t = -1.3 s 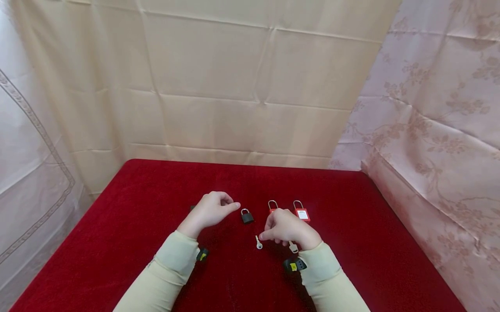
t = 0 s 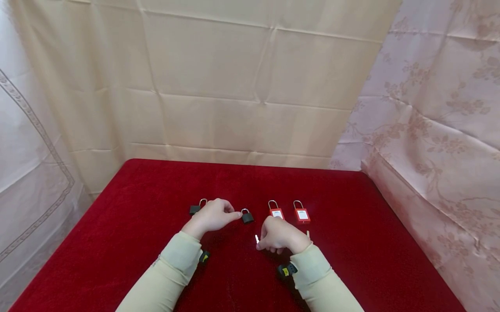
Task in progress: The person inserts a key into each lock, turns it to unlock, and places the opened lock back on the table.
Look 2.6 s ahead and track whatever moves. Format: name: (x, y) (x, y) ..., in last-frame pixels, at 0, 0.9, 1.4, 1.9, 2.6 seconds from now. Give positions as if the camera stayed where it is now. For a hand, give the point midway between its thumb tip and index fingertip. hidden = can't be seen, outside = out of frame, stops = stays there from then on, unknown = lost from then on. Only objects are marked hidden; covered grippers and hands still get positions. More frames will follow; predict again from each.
small silver round-headed key: (258, 242) (256, 239) (257, 228) (266, 206) (270, 199)
left hand: (239, 216) (239, 216) (239, 213) (239, 206) (238, 201)
right hand: (261, 248) (260, 248) (260, 237) (265, 216) (269, 208)

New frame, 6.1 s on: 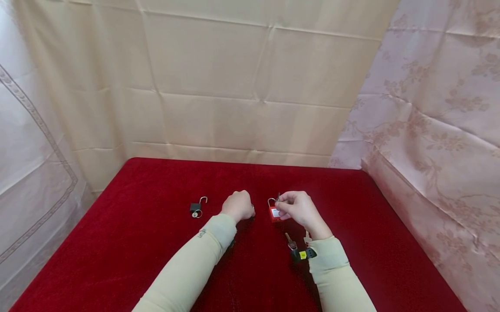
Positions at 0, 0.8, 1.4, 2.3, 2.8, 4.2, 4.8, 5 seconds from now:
black padlock: (252, 214) (251, 208) (250, 195) (248, 191) stops
small silver round-headed key: (278, 198) (279, 198) (279, 195) (279, 192) (280, 192) (262, 204) (249, 213) (245, 216)
left hand: (250, 212) (249, 210) (253, 196) (250, 190) stops
right hand: (277, 205) (277, 205) (277, 203) (277, 199) (278, 198) (262, 210) (249, 218) (247, 222)

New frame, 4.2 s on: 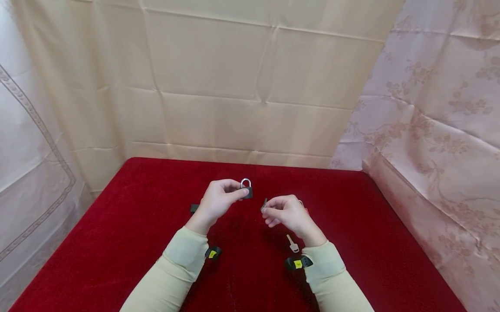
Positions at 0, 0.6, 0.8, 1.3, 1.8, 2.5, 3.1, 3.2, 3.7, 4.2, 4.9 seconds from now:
black padlock: (246, 192) (248, 193) (248, 193) (248, 194) (248, 194) (250, 194) stops
small silver round-headed key: (264, 205) (251, 215) (247, 218) (248, 219) (248, 218) (250, 215) (251, 214) stops
left hand: (247, 191) (249, 192) (249, 192) (249, 192) (249, 191) (250, 193) stops
right hand: (264, 212) (251, 220) (249, 224) (248, 224) (248, 224) (250, 221) (252, 219) stops

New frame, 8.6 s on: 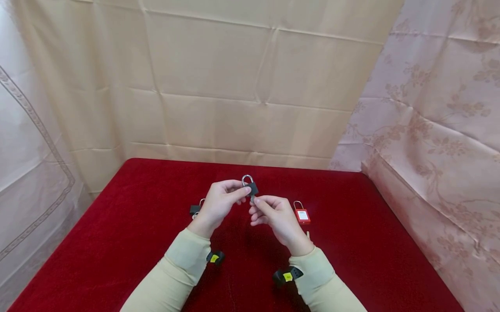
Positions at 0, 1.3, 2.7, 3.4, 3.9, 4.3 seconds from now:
right hand: (253, 203) (254, 203) (254, 204) (253, 205) (255, 208) (266, 205)

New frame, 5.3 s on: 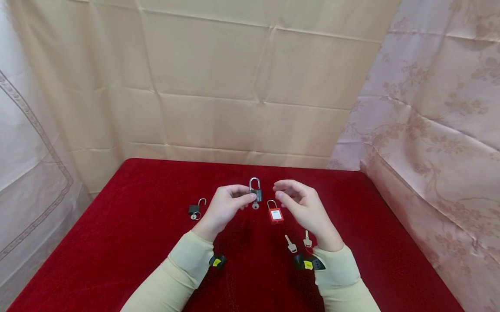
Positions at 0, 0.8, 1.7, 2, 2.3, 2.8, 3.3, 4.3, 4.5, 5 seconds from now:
black padlock: (255, 194) (268, 209) (267, 209) (266, 209) (268, 209) (269, 212) (271, 217) (266, 212) (263, 207) (258, 202)
small silver round-headed key: (255, 205) (265, 219) (264, 219) (263, 219) (264, 220) (265, 223) (266, 227) (262, 221) (259, 217) (255, 212)
left hand: (255, 194) (268, 208) (267, 208) (267, 208) (267, 208) (269, 211) (272, 216) (267, 210) (263, 206) (258, 201)

